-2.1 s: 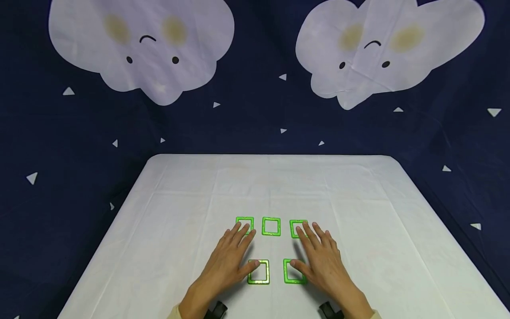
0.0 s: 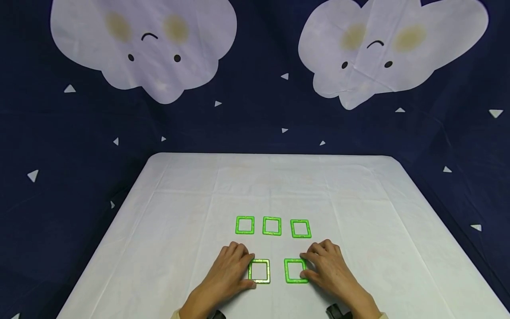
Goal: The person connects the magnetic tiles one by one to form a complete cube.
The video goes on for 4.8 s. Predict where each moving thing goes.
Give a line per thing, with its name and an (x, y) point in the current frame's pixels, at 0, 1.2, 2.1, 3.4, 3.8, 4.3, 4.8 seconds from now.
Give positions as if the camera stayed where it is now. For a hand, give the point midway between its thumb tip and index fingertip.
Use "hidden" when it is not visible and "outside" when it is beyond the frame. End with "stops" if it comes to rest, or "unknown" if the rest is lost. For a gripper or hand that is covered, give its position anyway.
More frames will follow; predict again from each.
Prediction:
green square magnetic tile: (259, 271) (263, 269) (270, 266) (274, 265) stops
green square magnetic tile: (296, 271) (299, 271) (300, 257) (277, 245) (275, 247) stops
left hand: (255, 272) (259, 271) (265, 269) (266, 267) (265, 268) (262, 259) (265, 248)
right hand: (302, 266) (307, 263) (309, 255) (285, 244) (283, 246) stops

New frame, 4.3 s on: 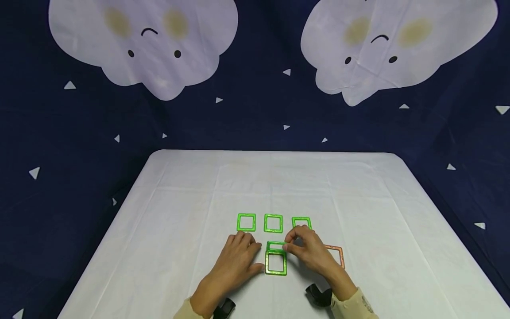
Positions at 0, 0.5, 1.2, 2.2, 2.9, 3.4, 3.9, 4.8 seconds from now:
green square magnetic tile: (277, 247) (277, 248) (276, 248) (276, 247) (270, 248) (267, 250) stops
left hand: (264, 257) (267, 246) (272, 245) (270, 248) (264, 252) (261, 255) stops
right hand: (285, 246) (285, 246) (285, 247) (288, 244) (302, 224) (308, 217) (310, 220) (309, 223)

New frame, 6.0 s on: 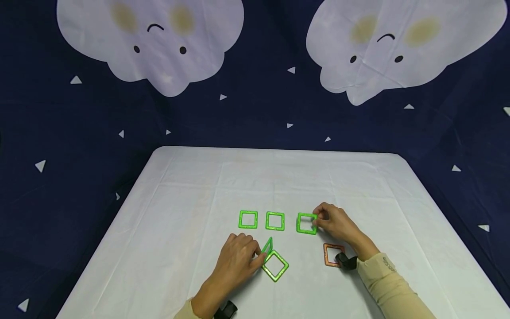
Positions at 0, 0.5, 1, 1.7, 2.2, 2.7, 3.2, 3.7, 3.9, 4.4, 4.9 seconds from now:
green square magnetic tile: (307, 223) (307, 222) (305, 223) (292, 245) (288, 250) (286, 252) (285, 251) (282, 250) stops
left hand: (261, 256) (262, 255) (262, 254) (262, 253) (262, 253) (263, 254) (263, 254) (263, 254) (263, 254) (263, 248) (270, 238)
right hand: (314, 219) (315, 219) (313, 225) (301, 251) (298, 257) (294, 260) (292, 259) (291, 259) (291, 259) (291, 253) (290, 249)

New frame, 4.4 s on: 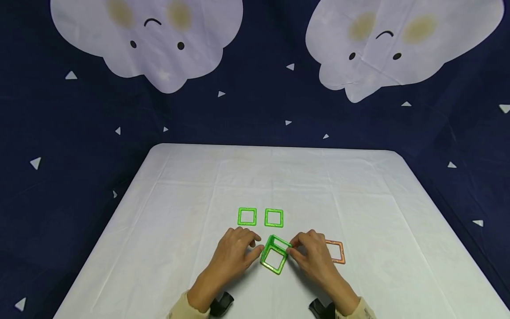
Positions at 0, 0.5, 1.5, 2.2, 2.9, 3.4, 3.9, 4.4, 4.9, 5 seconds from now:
green square magnetic tile: (267, 249) (268, 251) (268, 253) (269, 257) stops
green square magnetic tile: (280, 245) (280, 244) (280, 242) (273, 239) stops
left hand: (262, 245) (269, 235) (274, 238) (266, 240) (264, 243) (262, 244) stops
right hand: (290, 250) (289, 245) (290, 241) (295, 214) (288, 206) (283, 212) stops

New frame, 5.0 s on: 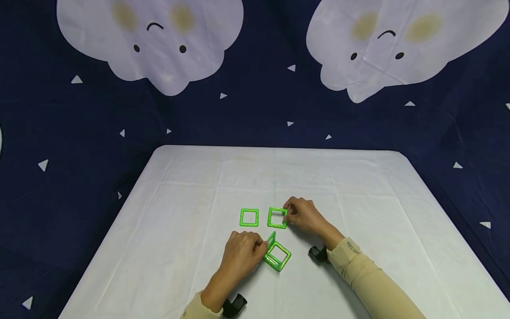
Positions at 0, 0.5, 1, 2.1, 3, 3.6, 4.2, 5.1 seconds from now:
green square magnetic tile: (277, 218) (280, 216) (288, 212) (290, 238) (286, 242) (285, 241) (283, 238) (281, 238)
left hand: (263, 248) (264, 248) (264, 248) (266, 245) (268, 245) (269, 245) (273, 246) (276, 247)
right hand: (285, 215) (287, 214) (295, 214) (298, 243) (293, 247) (292, 245) (291, 241) (289, 237)

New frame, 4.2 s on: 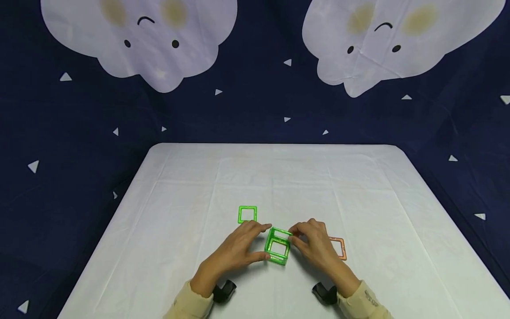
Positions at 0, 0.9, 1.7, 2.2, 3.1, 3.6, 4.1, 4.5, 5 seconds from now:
right hand: (289, 238) (288, 234) (282, 212) (263, 208) (253, 212) (253, 213) (254, 213) stops

